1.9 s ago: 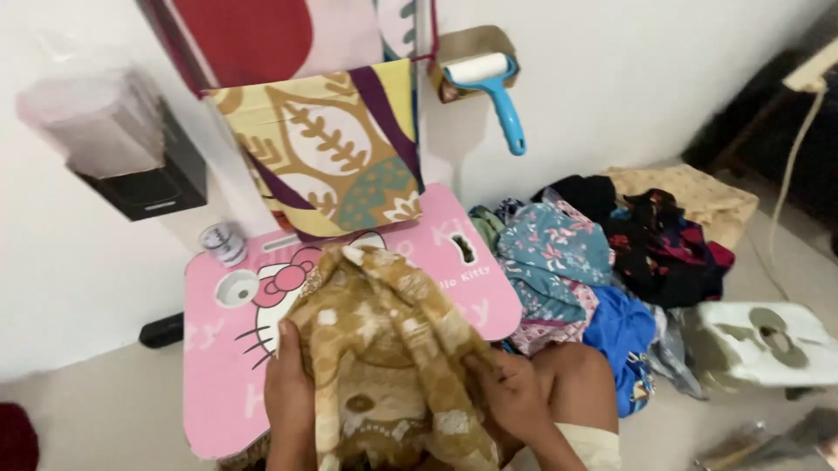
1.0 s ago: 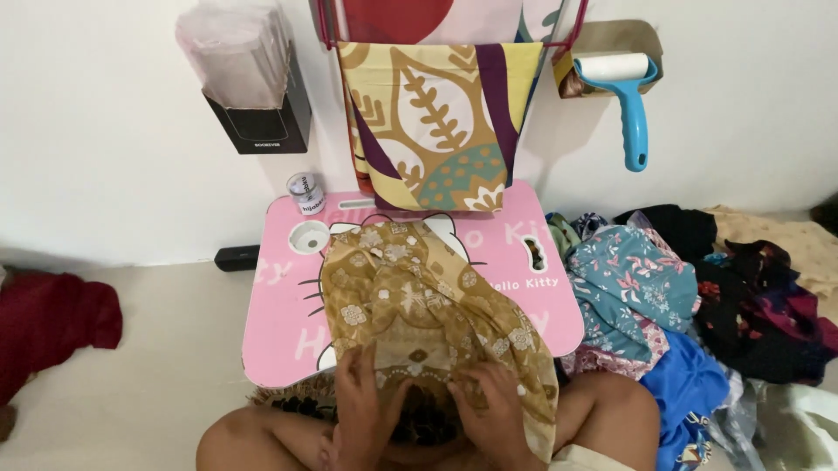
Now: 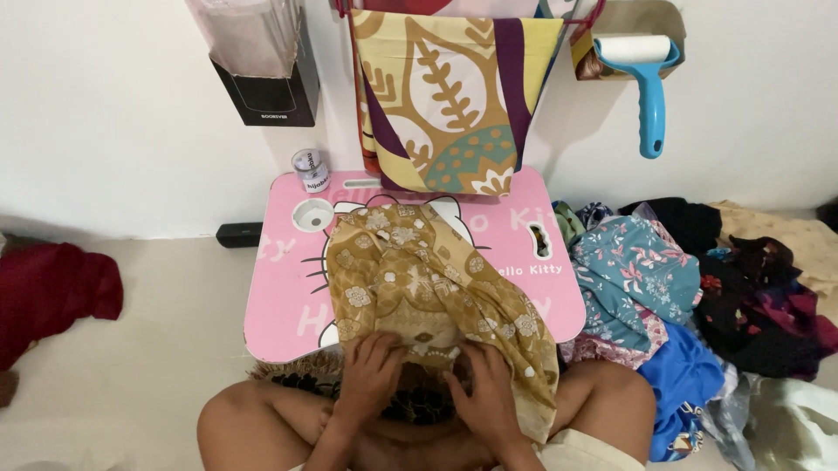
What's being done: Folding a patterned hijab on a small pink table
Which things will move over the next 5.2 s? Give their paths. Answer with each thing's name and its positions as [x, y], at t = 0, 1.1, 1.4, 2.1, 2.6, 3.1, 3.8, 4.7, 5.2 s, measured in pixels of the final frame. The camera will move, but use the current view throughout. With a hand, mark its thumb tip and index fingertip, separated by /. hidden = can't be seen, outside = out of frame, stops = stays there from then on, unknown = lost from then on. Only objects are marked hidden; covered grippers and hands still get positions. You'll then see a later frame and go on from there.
mustard and cream patterned hijab: [432, 301] [406, 368] [403, 365] [398, 362] [433, 387] [437, 400] [438, 429] [449, 402] [449, 403]
left hand: [402, 355]/[405, 347] [362, 357]/[376, 361] [184, 324]/[200, 329] [473, 407]/[450, 334] [452, 388]/[453, 367] [443, 413]/[455, 408] [461, 398]/[421, 421] [458, 358]/[464, 376] [449, 347]/[456, 360]
right hand: [448, 372]/[459, 343] [503, 376]/[493, 344] [591, 352]/[579, 323] [496, 360]/[486, 348] [517, 363]/[511, 387] [502, 370]/[487, 383] [470, 396]/[467, 385] [478, 371]/[491, 352] [479, 363]/[511, 362]

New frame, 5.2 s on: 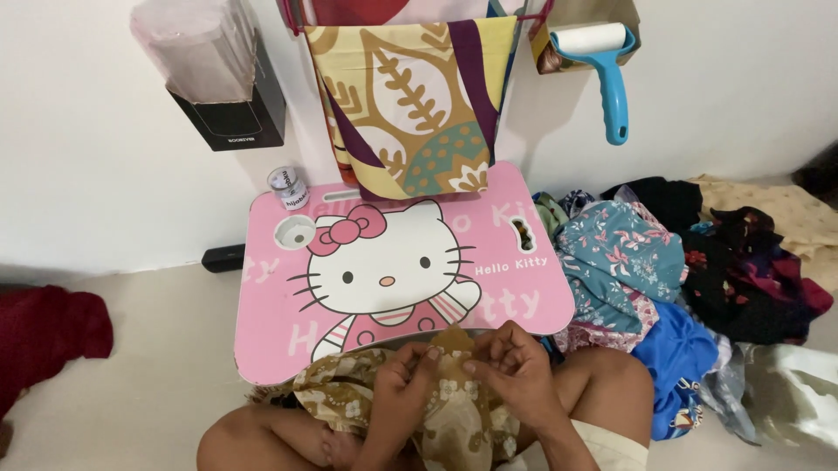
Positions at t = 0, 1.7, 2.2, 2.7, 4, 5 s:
mustard and cream patterned hijab: [439, 406] [479, 379] [457, 380] [364, 416] [467, 366] [362, 391]
left hand: [434, 350]/[442, 363] [282, 371]/[282, 340] [228, 358]/[200, 319] [481, 371]/[460, 351] [332, 375]/[309, 394] [430, 393]/[423, 394]
right hand: [466, 363]/[497, 359] [825, 338]/[807, 336] [769, 363]/[739, 343] [490, 348]/[491, 349] [710, 300]/[729, 305] [429, 397]/[425, 365]

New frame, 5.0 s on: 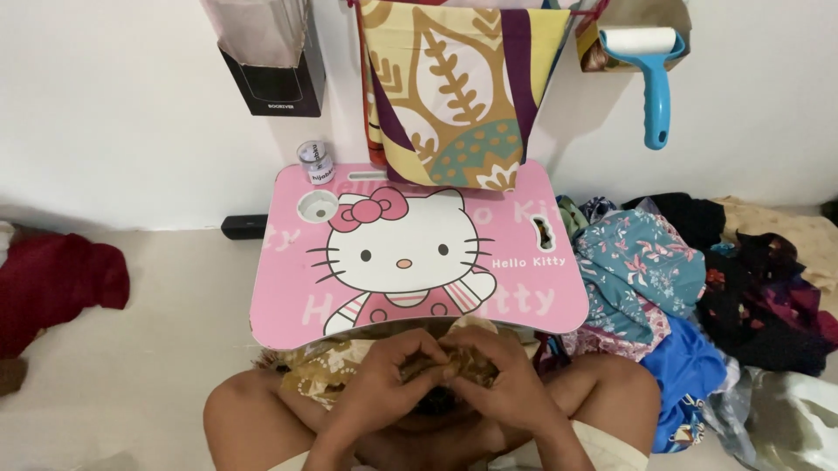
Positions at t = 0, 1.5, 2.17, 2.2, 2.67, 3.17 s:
mustard and cream patterned hijab: [380, 360] [452, 357] [495, 353] [499, 353] [540, 351] [582, 352]
left hand: [446, 368]/[440, 369] [389, 362]/[387, 357] [437, 399]/[427, 374] [440, 408]/[426, 375] [424, 383]/[417, 364] [419, 357]/[422, 348]
right hand: [444, 374]/[443, 342] [551, 336]/[552, 332] [608, 326]/[614, 326] [613, 326]/[619, 326] [691, 323]/[698, 320] [753, 333]/[759, 327]

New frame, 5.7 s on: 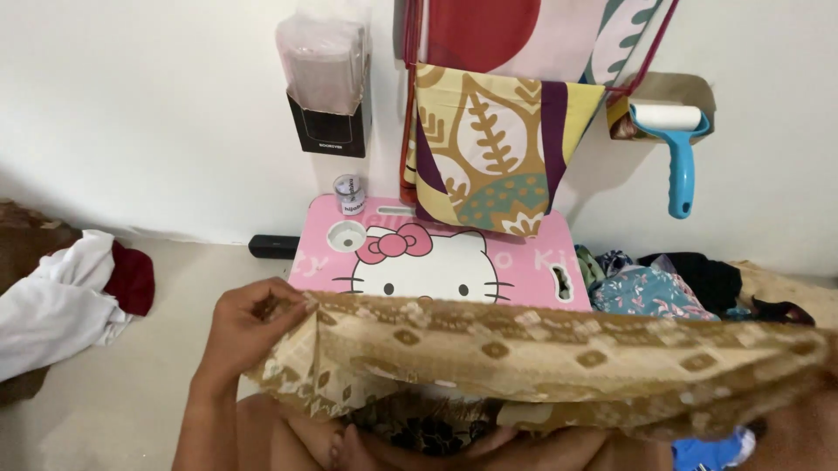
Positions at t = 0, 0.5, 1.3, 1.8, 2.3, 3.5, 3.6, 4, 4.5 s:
mustard and cream patterned hijab: [524, 364] [493, 327] [489, 322] [465, 335] [467, 336] [476, 335] [480, 333] stops
left hand: [311, 310]/[307, 308] [431, 331]/[438, 320] [429, 339]/[439, 316] [425, 360]/[420, 340] [415, 338]/[399, 365] [426, 333]/[410, 371] [433, 333]/[421, 357] [440, 335]/[450, 350] [429, 347]/[432, 327]

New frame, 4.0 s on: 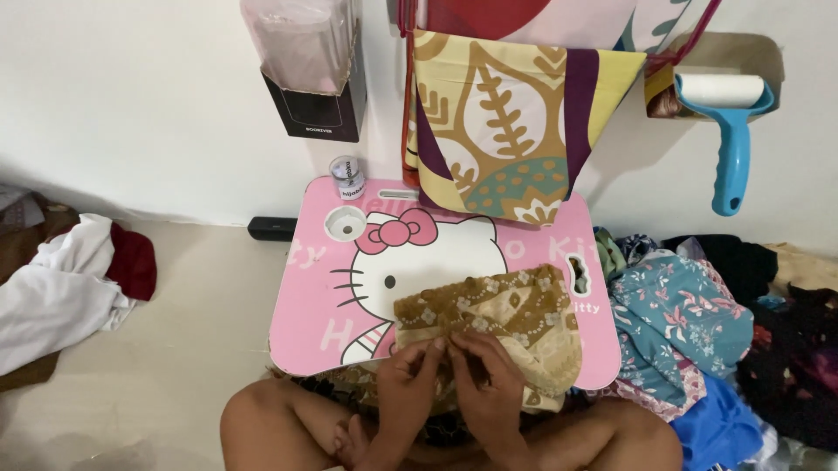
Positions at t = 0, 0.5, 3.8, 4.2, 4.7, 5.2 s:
mustard and cream patterned hijab: [491, 334] [489, 332] [408, 395] [432, 380] [432, 389] [445, 386]
left hand: [440, 340]/[450, 356] [429, 350]/[432, 327] [155, 350]/[151, 337] [182, 330]/[202, 303] [144, 332]/[147, 315] [216, 327]/[227, 297]

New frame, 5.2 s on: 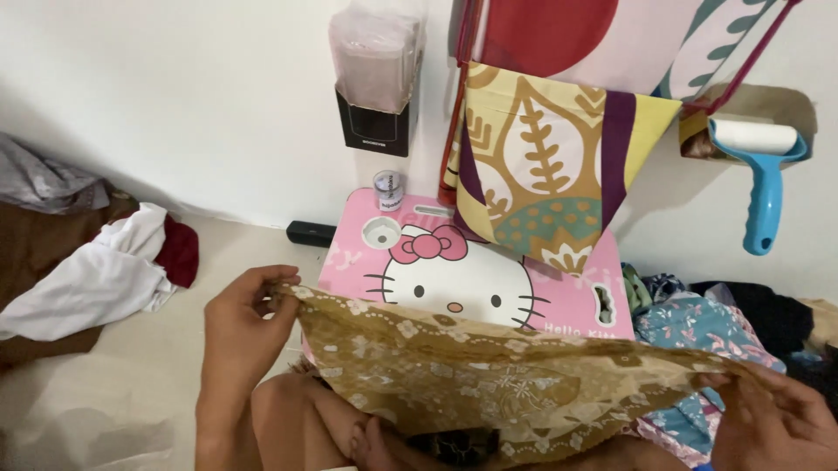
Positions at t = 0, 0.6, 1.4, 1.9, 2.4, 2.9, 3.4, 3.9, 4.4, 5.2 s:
mustard and cream patterned hijab: [484, 379] [490, 381] [453, 377] [477, 374] [493, 382] [492, 371] [480, 369] [449, 362] [433, 352] [422, 354]
left hand: [284, 299]/[295, 274] [287, 305]/[301, 283] [241, 298]/[259, 288] [290, 308]/[293, 285] [312, 299]/[317, 296] [256, 290]/[261, 273] [261, 275]/[259, 268] [495, 353]/[479, 282] [448, 296]/[456, 298] [301, 258]/[306, 261]
right hand: [739, 362]/[749, 364] [737, 366]/[750, 360] [706, 379]/[712, 367] [730, 368]/[736, 362] [759, 365]/[767, 359] [779, 392]/[786, 384] [763, 374]/[776, 373] [550, 346]/[559, 329] [495, 382]/[499, 373] [564, 361]/[562, 351]

